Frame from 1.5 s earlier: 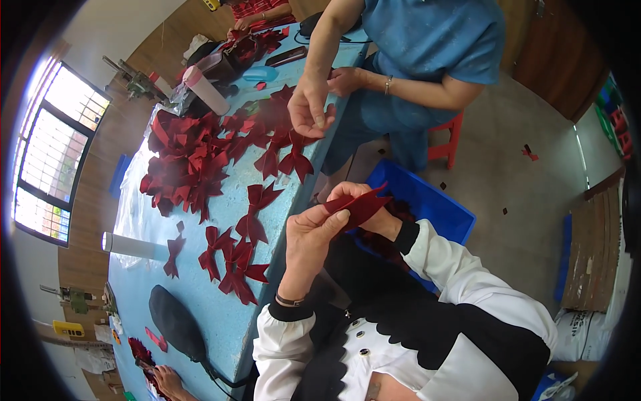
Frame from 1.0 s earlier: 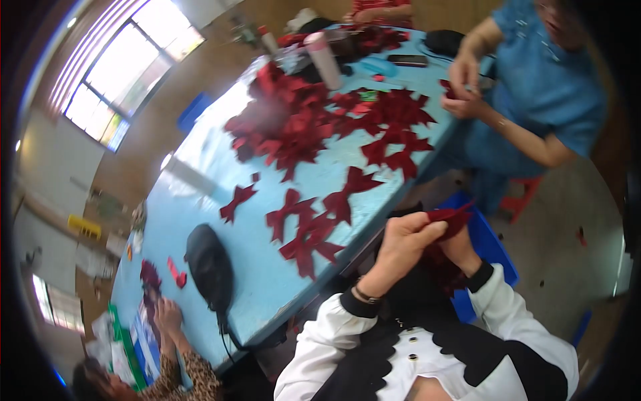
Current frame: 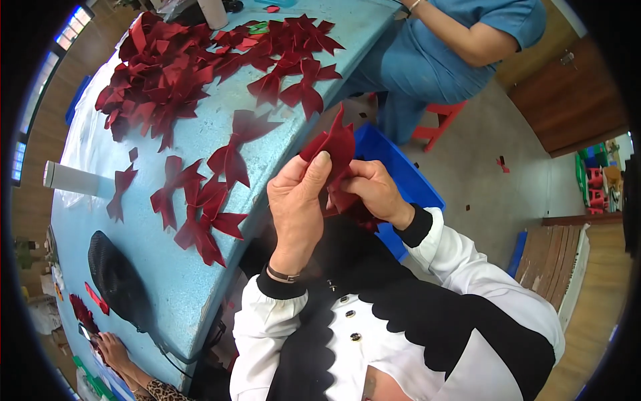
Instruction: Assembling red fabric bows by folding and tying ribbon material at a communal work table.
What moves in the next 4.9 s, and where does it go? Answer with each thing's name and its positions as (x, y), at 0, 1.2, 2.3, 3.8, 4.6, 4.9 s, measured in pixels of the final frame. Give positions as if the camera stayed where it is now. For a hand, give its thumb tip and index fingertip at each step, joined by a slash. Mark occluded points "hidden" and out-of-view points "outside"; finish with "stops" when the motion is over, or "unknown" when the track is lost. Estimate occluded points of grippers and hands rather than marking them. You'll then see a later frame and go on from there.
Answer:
red velvet ribbon strip: (337, 158) (348, 175) (352, 184) (346, 208) (336, 203) (330, 199)
left hand: (322, 155)/(329, 154) (341, 176)/(346, 165) (342, 186)/(346, 170) (337, 192)/(327, 210) (333, 202)/(326, 216) (331, 206)/(324, 222)
right hand: (344, 183)/(331, 183) (340, 205)/(336, 207) (350, 213)/(344, 210) (351, 229)/(346, 237) (346, 230)/(347, 213) (344, 225)/(349, 210)

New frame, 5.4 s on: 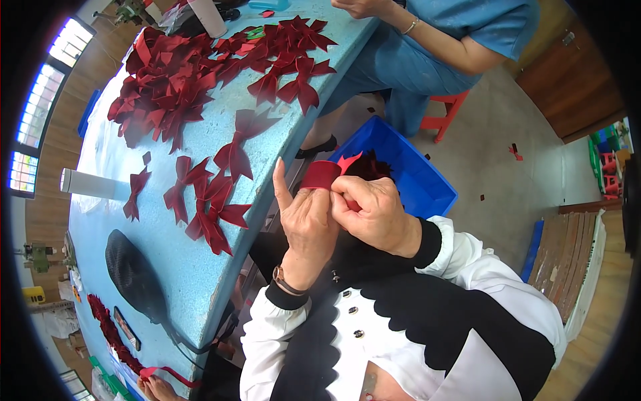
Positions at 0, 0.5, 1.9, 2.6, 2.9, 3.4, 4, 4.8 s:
red velvet ribbon strip: (324, 177) (324, 177) (331, 189) (355, 180) (345, 181) (331, 177) (351, 162) (349, 161)
left hand: (328, 192)/(327, 202) (323, 193)/(322, 201) (309, 166)/(309, 165) (333, 166)/(326, 172) (324, 164)/(325, 160) (306, 150)/(315, 144) (332, 162)/(339, 157) (341, 160)/(347, 154)
right hand: (336, 194)/(338, 192) (333, 198)/(334, 195) (348, 214)/(344, 210) (357, 165)/(354, 179) (356, 185)/(356, 197) (356, 211)/(358, 211) (373, 143)/(362, 147) (367, 145)/(361, 150)

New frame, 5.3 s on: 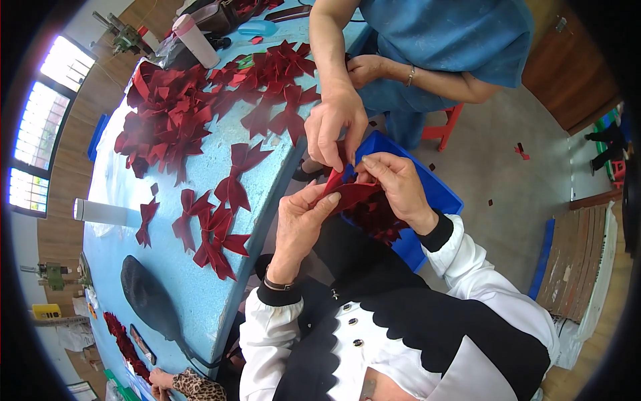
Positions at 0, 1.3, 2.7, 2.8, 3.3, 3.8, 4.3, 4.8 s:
red velvet ribbon strip: (347, 193) (361, 196) (365, 196) (364, 192) (351, 188) (341, 181) (336, 178) (327, 194)
left hand: (336, 194)/(341, 186) (354, 200)/(355, 185) (343, 190)/(353, 184) (342, 189)/(350, 182) (331, 185)/(337, 176) (319, 184)/(322, 174) (321, 184)/(317, 166) (320, 190)/(320, 168)
right hand: (371, 157)/(359, 169) (362, 173)/(350, 173) (388, 183)/(377, 175) (388, 181)/(377, 174) (407, 162)/(401, 160) (390, 169)/(387, 167) (362, 167)/(355, 165) (343, 210)/(348, 200)

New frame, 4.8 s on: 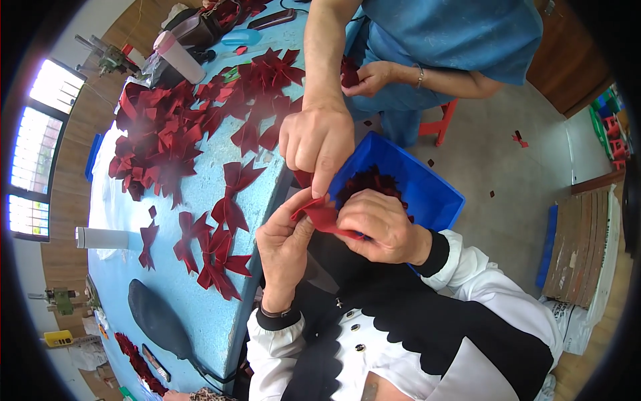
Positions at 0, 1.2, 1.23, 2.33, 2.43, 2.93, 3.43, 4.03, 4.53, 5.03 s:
red velvet ribbon strip: (322, 216) (305, 243) (304, 248) (324, 270) (319, 266) (326, 277) (318, 279) (338, 266) (333, 266) (332, 270)
left hand: (315, 212)/(313, 188) (297, 241)/(306, 222) (296, 244)/(305, 226) (309, 266)/(319, 249) (309, 267)/(320, 251) (318, 272)/(332, 264) (328, 274)/(342, 261) (331, 263)/(338, 252) (323, 259)/(332, 251) (317, 262)/(324, 255)
right hand: (340, 230)/(344, 221) (314, 225)/(304, 219) (315, 230)/(306, 223) (334, 257)/(328, 250) (339, 261)/(330, 249) (350, 268)/(347, 257) (337, 259)/(347, 249) (353, 252)/(354, 240) (338, 258)/(341, 249) (346, 269)/(354, 255)

